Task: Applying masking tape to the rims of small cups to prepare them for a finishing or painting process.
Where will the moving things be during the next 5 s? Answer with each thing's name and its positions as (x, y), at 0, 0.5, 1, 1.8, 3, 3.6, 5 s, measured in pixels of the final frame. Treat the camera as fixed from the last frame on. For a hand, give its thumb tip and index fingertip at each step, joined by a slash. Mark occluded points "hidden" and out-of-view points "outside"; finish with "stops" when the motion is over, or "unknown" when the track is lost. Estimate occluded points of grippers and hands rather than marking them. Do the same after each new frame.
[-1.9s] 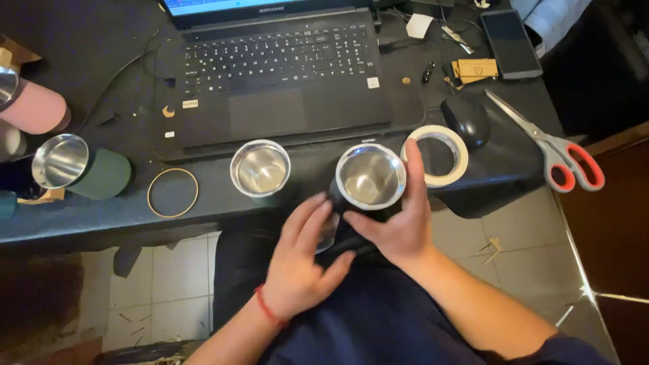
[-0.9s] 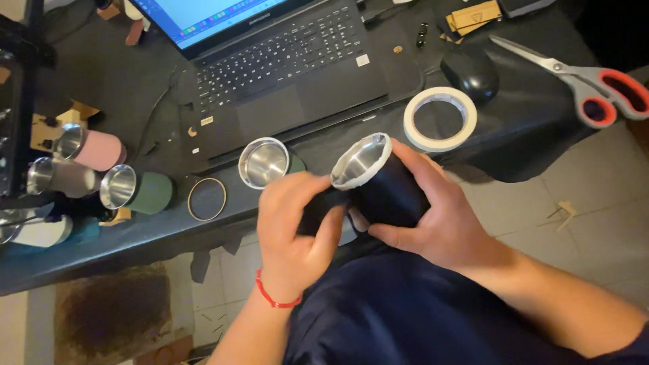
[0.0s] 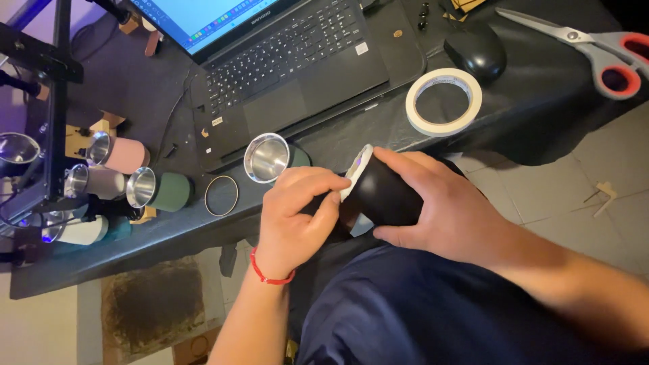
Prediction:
black steel-lined cup: (383, 189) (390, 230) (389, 248) (415, 244) (407, 221) (406, 203) (355, 131)
strip of masking tape: (359, 171) (352, 227) (352, 228) (356, 241) (362, 291) (347, 261) (320, 263)
left hand: (332, 191)/(344, 188) (346, 222)/(348, 215) (322, 201)/(327, 206) (344, 247)/(345, 245) (328, 259)/(314, 223) (349, 260)/(346, 269) (315, 228)/(334, 246)
right hand: (379, 237)/(376, 150) (402, 259)/(369, 208) (405, 282)/(365, 221) (469, 252)/(392, 207) (434, 262)/(410, 187) (408, 238)/(407, 175) (364, 161)/(415, 102)

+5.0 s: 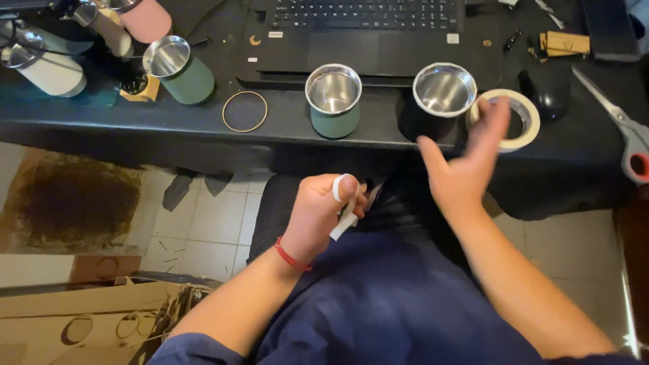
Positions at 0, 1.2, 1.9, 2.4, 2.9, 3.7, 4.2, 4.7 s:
green steel-lined cup: (334, 100) (338, 96) (366, 239) stops
strip of masking tape: (345, 211) (448, 257) (394, 254) (391, 258) (397, 267) (396, 253) stops
left hand: (358, 175)/(363, 202) (358, 115)/(325, 76) (381, 246)/(344, 166) (382, 249)/(354, 178) (382, 232)/(365, 212) (364, 222)/(370, 203) (362, 225)/(370, 198) (375, 234)/(372, 192)
right hand: (418, 138)/(503, 102) (438, 195)/(434, 206) (392, 229)/(393, 172) (388, 230)/(391, 171) (393, 234)/(400, 167) (402, 233)/(409, 154) (396, 228)/(406, 157) (387, 231)/(386, 174)

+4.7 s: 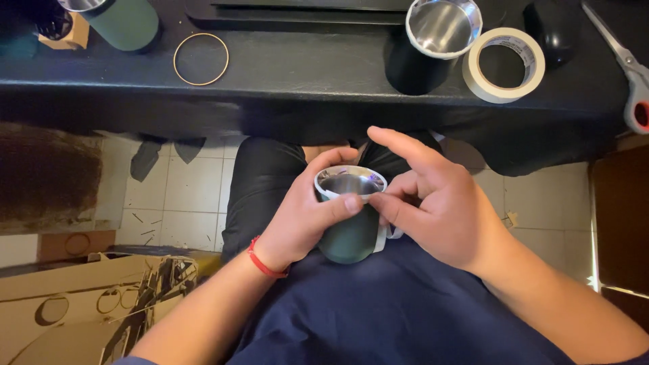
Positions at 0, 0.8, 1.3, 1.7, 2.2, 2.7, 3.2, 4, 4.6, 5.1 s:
green steel-lined cup: (349, 214) (345, 216) (350, 233) (349, 227) (350, 234) (352, 232) (346, 235) (351, 227) (349, 233) (352, 229)
strip of masking tape: (382, 222) (402, 200) (390, 214) (387, 211) (379, 212) (372, 208) (369, 217) (367, 217) (365, 222) (362, 218)
left hand: (361, 204)/(356, 155) (330, 192)/(353, 147) (325, 203)/(368, 157) (326, 196)/(340, 141) (330, 199)/(361, 155) (335, 187)/(356, 146) (341, 208)/(352, 137) (367, 225)/(349, 130) (341, 217)/(355, 136) (334, 201)/(363, 143)
right hand: (374, 199)/(372, 132) (404, 196)/(400, 118) (387, 210)/(373, 142) (386, 207)/(379, 210) (392, 209)/(384, 210) (387, 205)/(385, 212) (396, 210)/(372, 182) (383, 218)/(376, 225) (395, 212)/(380, 152) (388, 213)/(382, 219)

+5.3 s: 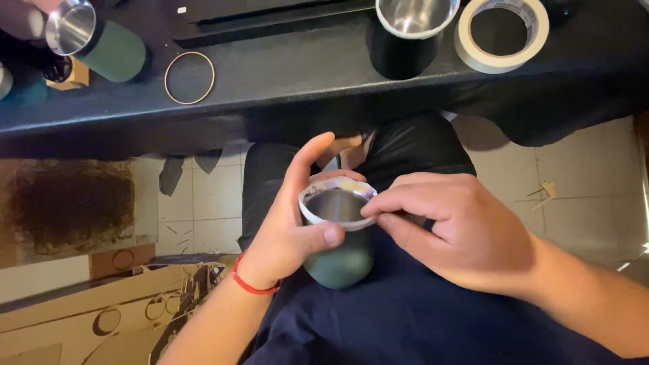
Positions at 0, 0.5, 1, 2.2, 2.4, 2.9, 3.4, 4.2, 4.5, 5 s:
green steel-lined cup: (338, 232) (335, 236) (335, 242) (336, 252) (338, 265) (339, 255) (346, 273) (356, 274) (369, 273) (365, 266)
strip of masking tape: (348, 225) (346, 229) (345, 250) (332, 246) (334, 255) (325, 201) (348, 249) (355, 248) (362, 247) (373, 233)
left hand: (340, 237)/(332, 137) (320, 234)/(326, 144) (317, 257)/(329, 159) (287, 245)/(348, 167) (289, 247)/(359, 168) (358, 233)/(353, 226) (310, 244)/(337, 239) (332, 267)/(365, 242) (323, 267)/(363, 247) (362, 245)/(355, 232)
right hand: (378, 215)/(364, 215) (393, 210)/(398, 221) (383, 217)/(393, 225) (392, 229)/(386, 216) (369, 247)/(356, 235) (361, 238)/(355, 231) (375, 248)/(389, 251) (375, 223)/(376, 213) (384, 200)/(391, 207) (383, 200)/(376, 195)

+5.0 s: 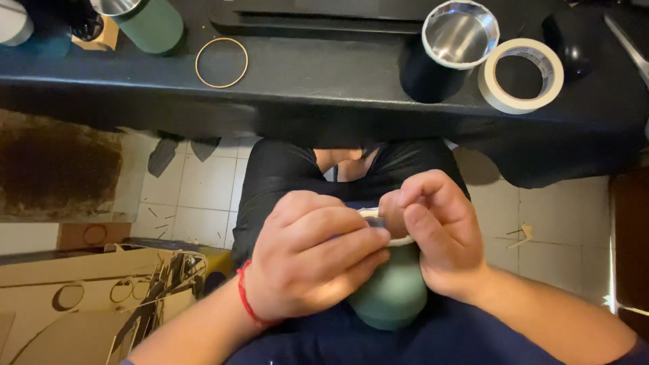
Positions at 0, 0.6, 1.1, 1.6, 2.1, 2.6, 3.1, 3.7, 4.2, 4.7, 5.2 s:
green steel-lined cup: (386, 271) (389, 282) (398, 290) (375, 247) (409, 245) (384, 225) (395, 235) (404, 227) (387, 266) (342, 167) (336, 90)
strip of masking tape: (399, 241) (382, 265) (392, 260) (374, 233) (394, 220) (375, 206) (384, 221) (392, 213) (377, 249) (339, 196) (334, 114)
left hand: (385, 251)/(383, 237) (360, 302)/(365, 218) (359, 264)/(372, 251) (352, 250)/(354, 232) (345, 229)/(382, 192) (347, 220)/(342, 190) (347, 244)/(373, 222) (354, 230)/(363, 217) (335, 272)/(350, 254) (314, 210)/(286, 117) (353, 129)/(326, 58)
right hand: (414, 212)/(403, 207) (407, 219)/(403, 219) (414, 217)/(410, 222) (414, 279)/(363, 182) (440, 222)/(356, 229) (429, 240)/(360, 191) (442, 215)/(349, 244) (444, 198)/(358, 235) (429, 246)/(350, 254) (337, 216)/(340, 127) (365, 171)/(395, 91)

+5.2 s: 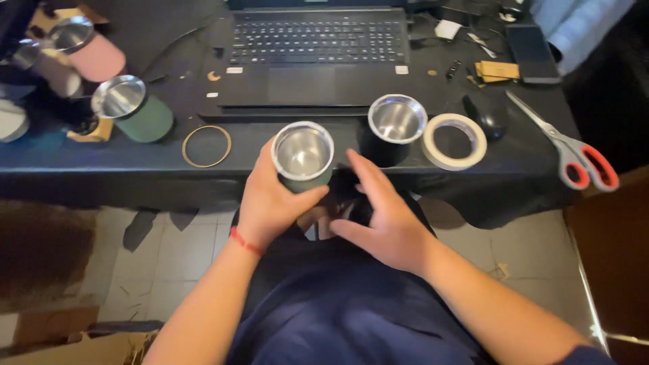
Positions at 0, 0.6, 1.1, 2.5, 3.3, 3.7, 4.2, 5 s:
green steel-lined cup: (303, 158) (298, 148) (198, 139) (206, 137) (204, 135) (213, 133) (253, 150) (261, 195)
strip of masking tape: (303, 177) (295, 167) (207, 130) (220, 163) (217, 159) (232, 153) (274, 149) (295, 188)
thin wooden ring: (207, 146) (207, 146) (207, 146) (207, 146) (207, 146) (207, 146) (282, 152) (306, 187)
left hand: (321, 189)/(292, 134) (326, 182)/(281, 129) (206, 185)/(173, 105) (199, 156)/(203, 110) (199, 156)/(204, 109) (196, 156)/(220, 109) (243, 179)/(228, 128) (263, 231)/(242, 171)
right hand: (335, 224)/(351, 155) (371, 224)/(367, 191) (363, 236)/(353, 206) (381, 241)/(373, 232) (380, 233)/(373, 226) (379, 230)/(372, 222) (337, 217)/(333, 171) (300, 216)/(292, 153)

